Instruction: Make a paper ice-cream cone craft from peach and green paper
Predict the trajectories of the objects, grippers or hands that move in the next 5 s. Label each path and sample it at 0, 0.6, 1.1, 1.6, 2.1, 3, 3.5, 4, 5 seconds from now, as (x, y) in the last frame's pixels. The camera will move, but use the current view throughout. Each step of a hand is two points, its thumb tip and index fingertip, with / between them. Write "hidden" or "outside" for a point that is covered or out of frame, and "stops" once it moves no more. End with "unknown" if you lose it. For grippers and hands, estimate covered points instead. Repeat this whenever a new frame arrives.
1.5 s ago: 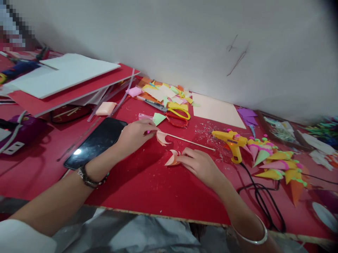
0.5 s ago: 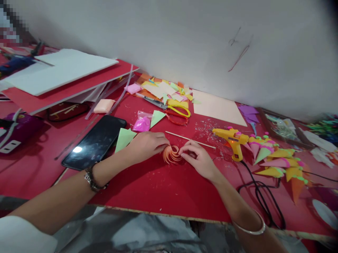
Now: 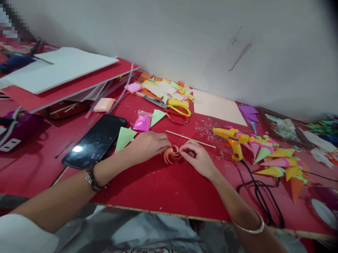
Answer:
peach paper swirl: (172, 155) (173, 154) (172, 155) (173, 154) (173, 156) (173, 157) (174, 160) (174, 160) (179, 153)
left hand: (168, 148)/(168, 148) (165, 143)/(166, 143) (169, 150)/(170, 148) (170, 148)/(172, 147) (172, 149)/(174, 150) (171, 153)/(173, 152) (173, 154)/(173, 155) (173, 154)/(174, 156) (172, 156)/(176, 154)
right hand: (182, 152)/(179, 153) (189, 151)/(187, 151) (178, 158)/(175, 156) (180, 154)/(178, 154) (180, 153)/(179, 154) (178, 156)/(176, 157) (180, 157)/(178, 158) (180, 156)/(180, 159) (183, 158)/(179, 159)

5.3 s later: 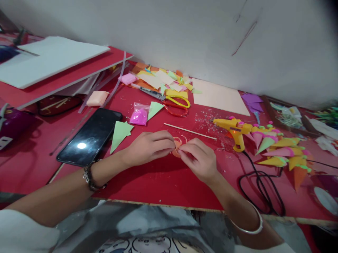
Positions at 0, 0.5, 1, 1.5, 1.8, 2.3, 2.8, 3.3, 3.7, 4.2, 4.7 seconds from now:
peach paper swirl: (177, 146) (177, 147) (177, 147) (177, 147) (177, 147) (176, 147) (169, 150) (169, 149) (173, 145) (172, 146) (172, 150)
left hand: (171, 149)/(173, 150) (171, 149)/(174, 151) (172, 150)/(174, 151) (172, 150)/(174, 151) (171, 150)/(173, 151) (170, 149)/(173, 151) (168, 163)/(177, 128) (166, 157)/(178, 132) (165, 151)/(179, 131) (167, 147)/(180, 135) (168, 146)/(171, 142)
right hand: (181, 151)/(177, 152) (181, 151)/(177, 153) (180, 151)/(178, 154) (179, 151)/(178, 154) (179, 151)/(178, 154) (180, 151)/(178, 152) (181, 148)/(177, 146) (179, 153)/(174, 145) (178, 153)/(178, 140) (176, 154)/(176, 141) (179, 150)/(177, 148)

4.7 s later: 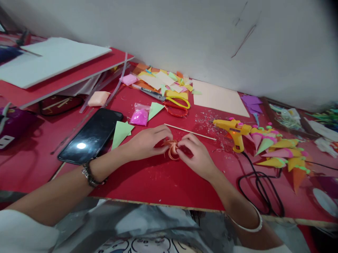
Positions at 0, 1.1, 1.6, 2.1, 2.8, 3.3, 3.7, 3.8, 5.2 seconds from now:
peach paper swirl: (172, 150) (176, 146) (177, 146) (178, 146) (178, 145) (179, 144) (178, 142) (177, 142) (177, 145)
left hand: (168, 146)/(171, 142) (170, 146)/(172, 144) (169, 146)/(171, 143) (170, 145)/(171, 140) (168, 145)/(173, 138) (168, 145)/(173, 142) (169, 146)/(171, 146) (166, 141)/(168, 141) (130, 113)/(131, 103)
right hand: (179, 150)/(177, 148) (181, 150)/(179, 150) (181, 150)/(181, 150) (182, 150)/(181, 151) (183, 149)/(182, 150) (185, 147)/(183, 148) (185, 146)/(182, 145) stops

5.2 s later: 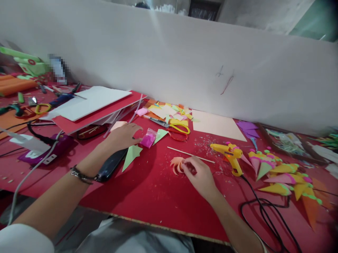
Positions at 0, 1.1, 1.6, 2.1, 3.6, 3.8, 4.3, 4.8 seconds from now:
peach paper swirl: (177, 165) (179, 165) (180, 163) (180, 164) (183, 163) (184, 162) (175, 176) (177, 168)
light green paper cone: (130, 156) (141, 156) (147, 158) (146, 155) (160, 148) (161, 157) (158, 155) (158, 155)
left hand: (141, 138)/(143, 130) (142, 159)/(142, 147) (142, 163)/(148, 151) (142, 158)/(148, 154) (161, 156)/(159, 143) (158, 162)/(163, 147) (179, 188)/(184, 169) (179, 174)/(178, 168)
right hand: (184, 165)/(184, 164) (180, 170)/(176, 162) (183, 166)/(182, 160) (182, 166)/(182, 161) (185, 164)/(185, 158) (187, 162)/(187, 157) (177, 182)/(172, 172) (178, 177)/(179, 159)

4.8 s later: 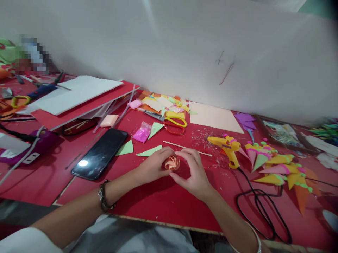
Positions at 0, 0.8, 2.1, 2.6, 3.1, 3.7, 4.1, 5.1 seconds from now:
light green paper cone: (152, 151) (152, 151) (156, 152) (155, 149) (156, 143) (152, 148) (153, 144) (155, 151)
yellow hot glue gun: (226, 146) (226, 146) (226, 146) (226, 146) (226, 146) (240, 128) (201, 139) (187, 146)
left hand: (175, 170)/(174, 164) (177, 174)/(175, 164) (156, 164)/(159, 145) (151, 154)/(155, 148) (156, 146)/(158, 145) (158, 151)/(151, 152) (158, 148)/(153, 149) (154, 153)/(148, 153)
right hand: (174, 173)/(175, 154) (172, 173)/(172, 157) (179, 163)/(178, 155) (179, 166)/(180, 147) (230, 163)/(237, 164) (239, 141)/(242, 142) (194, 153)/(205, 147) (190, 159)/(193, 152)

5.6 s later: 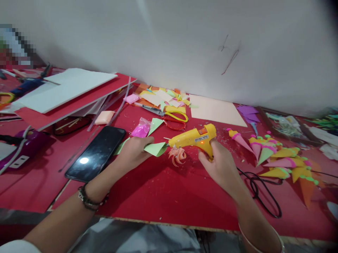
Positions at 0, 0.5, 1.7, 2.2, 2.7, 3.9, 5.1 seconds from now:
yellow hot glue gun: (195, 138) (198, 137) (196, 142) (198, 140) (199, 140) (197, 145) (223, 129)
left hand: (156, 150)/(148, 152) (156, 152)/(153, 153) (160, 153)/(160, 150) (163, 156)/(156, 157) (157, 154)/(156, 158) (157, 147)/(146, 155) unknown
right hand: (201, 151)/(202, 147) (204, 149)/(205, 142) (205, 150)/(204, 145) (205, 150)/(204, 142) (197, 152)/(203, 145) (196, 158)/(202, 151) (221, 142)/(227, 136)

